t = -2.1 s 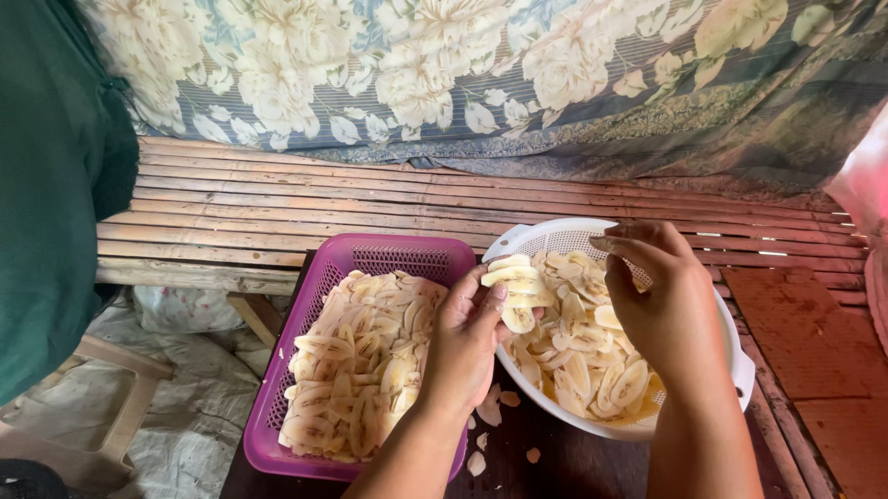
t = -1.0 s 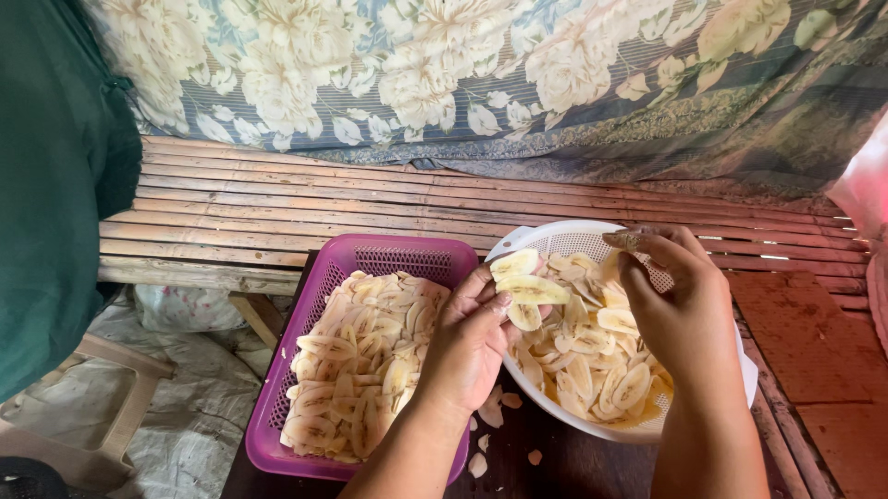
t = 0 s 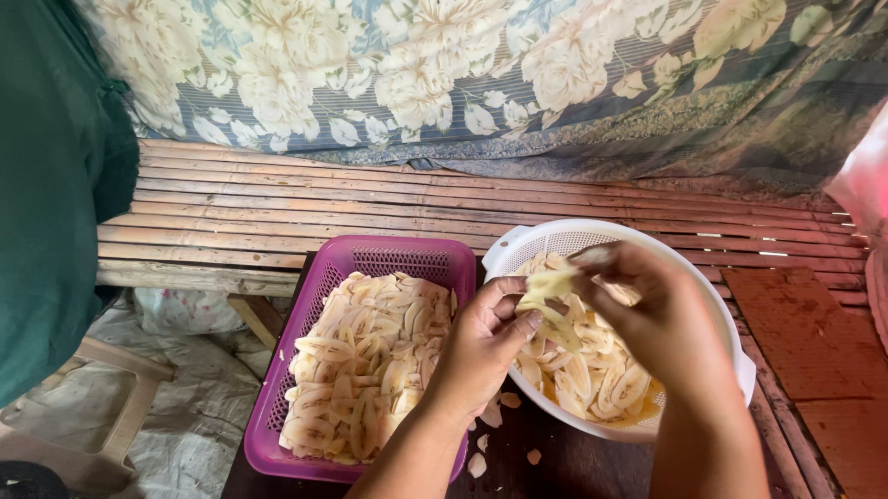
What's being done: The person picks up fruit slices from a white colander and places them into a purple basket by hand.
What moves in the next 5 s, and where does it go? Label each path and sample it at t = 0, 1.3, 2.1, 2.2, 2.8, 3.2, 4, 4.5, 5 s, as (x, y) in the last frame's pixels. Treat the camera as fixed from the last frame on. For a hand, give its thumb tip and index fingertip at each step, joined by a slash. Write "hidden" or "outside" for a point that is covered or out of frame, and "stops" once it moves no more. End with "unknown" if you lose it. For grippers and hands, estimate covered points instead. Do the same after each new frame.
bunch of banana slices: (547, 301) (521, 300) hidden hidden hidden hidden hidden hidden hidden
bunch of banana slices: hidden hidden hidden hidden hidden hidden hidden (404, 368) (418, 353)
left hand: (540, 317)/(538, 290) (515, 298)/(510, 255) (475, 260)/(480, 241) (452, 262)/(454, 248) (402, 359)/(392, 341) (407, 372)/(380, 336) (390, 378)/(376, 335) (406, 398)/(399, 347) (411, 376)/(422, 347)
right hand: (580, 290)/(575, 271) (648, 258)/(637, 255) (679, 252)/(680, 261) (683, 255)/(680, 260) (646, 267)/(654, 272) (606, 314)/(628, 300) (600, 309)/(594, 280) (629, 262)/(629, 255) (600, 275)/(595, 258)

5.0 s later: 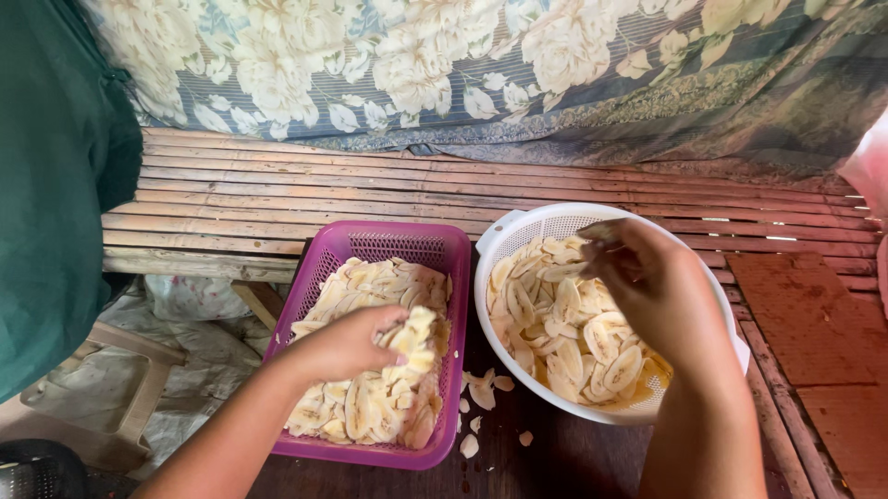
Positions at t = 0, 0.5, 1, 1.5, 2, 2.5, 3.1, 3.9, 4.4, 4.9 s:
bunch of banana slices: (412, 340) (471, 278) (488, 294) (481, 280) (494, 279) (507, 286) (499, 288) (499, 286) (499, 285) (500, 293)
left hand: (405, 362)/(417, 334) (488, 312)/(486, 281) (495, 318)/(492, 272) (476, 286)/(481, 250) (486, 288)/(491, 246) (499, 294)/(506, 249) (504, 294)/(505, 251) (508, 294)/(504, 264) (498, 289)/(500, 259) (497, 296)/(507, 259)
right hand: (593, 263)/(589, 245) (488, 302)/(490, 244) (564, 257)/(559, 250) (722, 216)/(712, 223) (668, 250)/(665, 239) (578, 289)/(568, 266) (604, 282)/(590, 255) (553, 290)/(546, 283) (606, 258)/(611, 237) (608, 259)/(597, 260)

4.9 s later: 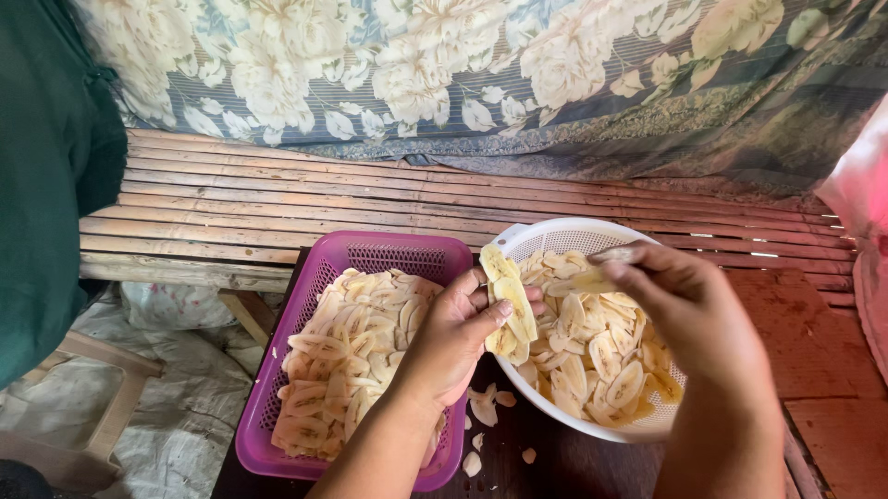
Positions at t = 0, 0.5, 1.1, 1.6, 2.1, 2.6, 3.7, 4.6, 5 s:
bunch of banana slices: (509, 304) (520, 311) (506, 307) (518, 303) (525, 313) (527, 320) (493, 290) (523, 326) (551, 365)
left hand: (508, 306)/(516, 269) (526, 317)/(526, 292) (492, 292)/(505, 284) (513, 307)/(518, 288) (523, 313)/(526, 291) (526, 311)/(537, 306) (492, 307)/(497, 248) (519, 337)/(544, 285) (544, 377)/(592, 345)
right hand: (617, 271)/(606, 272) (607, 289)/(611, 260) (581, 317)/(574, 295) (600, 272)/(608, 256) (564, 284)/(566, 271) (548, 306)/(542, 267) (542, 412)/(525, 400) (649, 261)/(643, 246) (585, 271)/(552, 277)

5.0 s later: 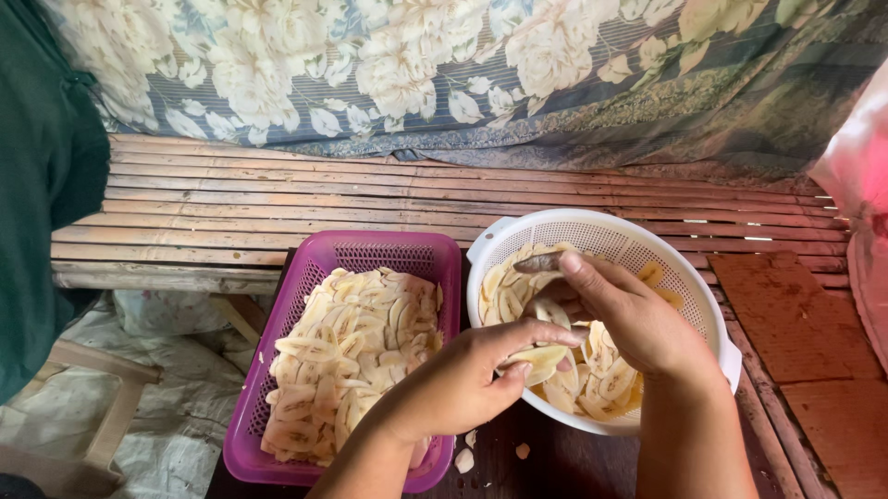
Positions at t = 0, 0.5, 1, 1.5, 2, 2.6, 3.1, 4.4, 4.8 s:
bunch of banana slices: (536, 362) (512, 316) (489, 286) (489, 287) (500, 300) hidden hidden hidden hidden
small stack of banana slices: hidden hidden hidden hidden hidden hidden hidden (470, 267) (469, 287)
left hand: (530, 373)/(577, 340) (509, 322)/(522, 270) (478, 289)/(476, 236) (487, 292)/(483, 268) (515, 313)/(507, 300) (539, 323)/(518, 262) (352, 294)/(379, 279) (459, 259)/(455, 252) (454, 276)/(451, 271)
right hand: (570, 264)/(538, 271) (654, 240)/(638, 252) (519, 307)/(515, 292) (624, 248)/(632, 239) (527, 305)/(527, 298) (663, 232)/(673, 216) (657, 227)/(661, 219) (503, 311)/(513, 296) (521, 326)/(519, 305)

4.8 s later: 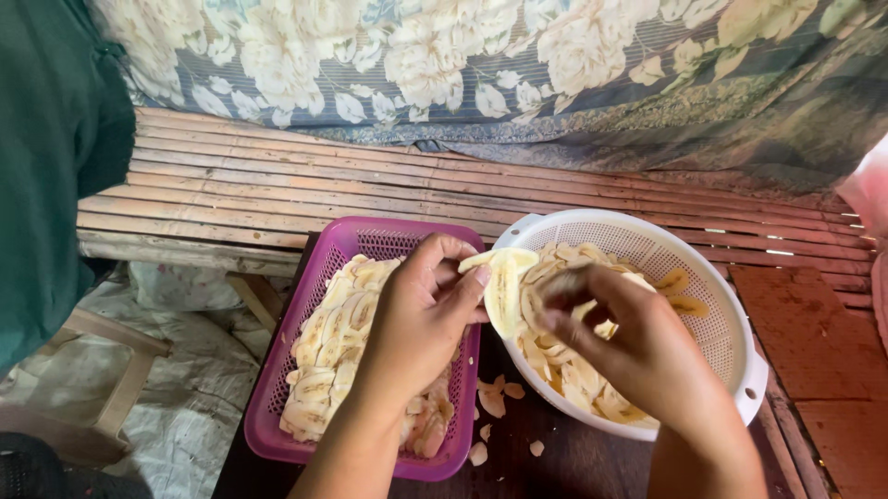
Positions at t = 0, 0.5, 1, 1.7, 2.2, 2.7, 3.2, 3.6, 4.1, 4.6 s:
small stack of banana slices: (502, 283) (505, 254) (552, 294) hidden hidden hidden hidden hidden hidden hidden
single banana slice: hidden hidden hidden hidden (388, 266) (567, 267) (720, 270) hidden hidden hidden
bunch of banana slices: hidden hidden hidden hidden hidden hidden hidden hidden (387, 244) (502, 250)
left hand: (488, 271)/(484, 265) (484, 261)/(481, 250) (548, 306)/(537, 296) (359, 323)/(374, 293) (392, 264)/(401, 259) (444, 272)/(433, 251) (351, 311)/(346, 292) (344, 303)/(345, 303) (370, 230)/(383, 217) (515, 272)/(508, 240)
right hand: (552, 325)/(551, 304) (625, 282)/(616, 261) (575, 314)/(570, 278) (710, 263)/(709, 246) (598, 290)/(591, 264) (598, 282)/(590, 270) (749, 232)/(757, 229) (749, 241)/(772, 242) (656, 249)/(664, 239) (530, 304)/(541, 246)

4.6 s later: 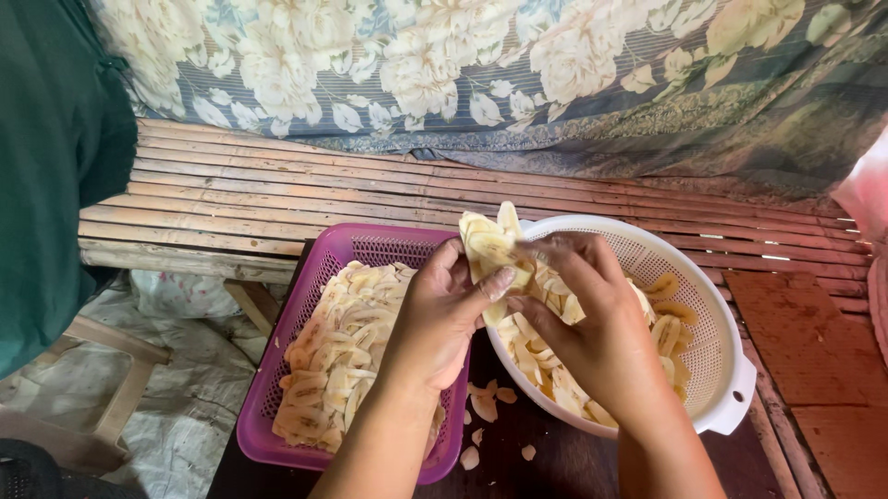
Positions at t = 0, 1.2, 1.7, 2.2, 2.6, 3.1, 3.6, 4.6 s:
bunch of banana slices: (493, 252) (488, 260) (503, 267) (492, 260) (508, 272) (518, 278) (523, 285) (549, 302)
left hand: (505, 274)/(499, 243) (487, 268)/(483, 240) (513, 282)/(506, 249) (487, 270)/(487, 240) (512, 280)/(513, 252) (526, 283)/(524, 254) (524, 289)/(528, 258) (539, 300)/(549, 283)
right hand: (520, 304)/(529, 248) (703, 249)/(710, 255) (543, 297)/(560, 274) (525, 364)/(533, 333) (541, 305)/(537, 260) (552, 297)/(549, 272) (649, 256)/(650, 239) (603, 271)/(597, 233)

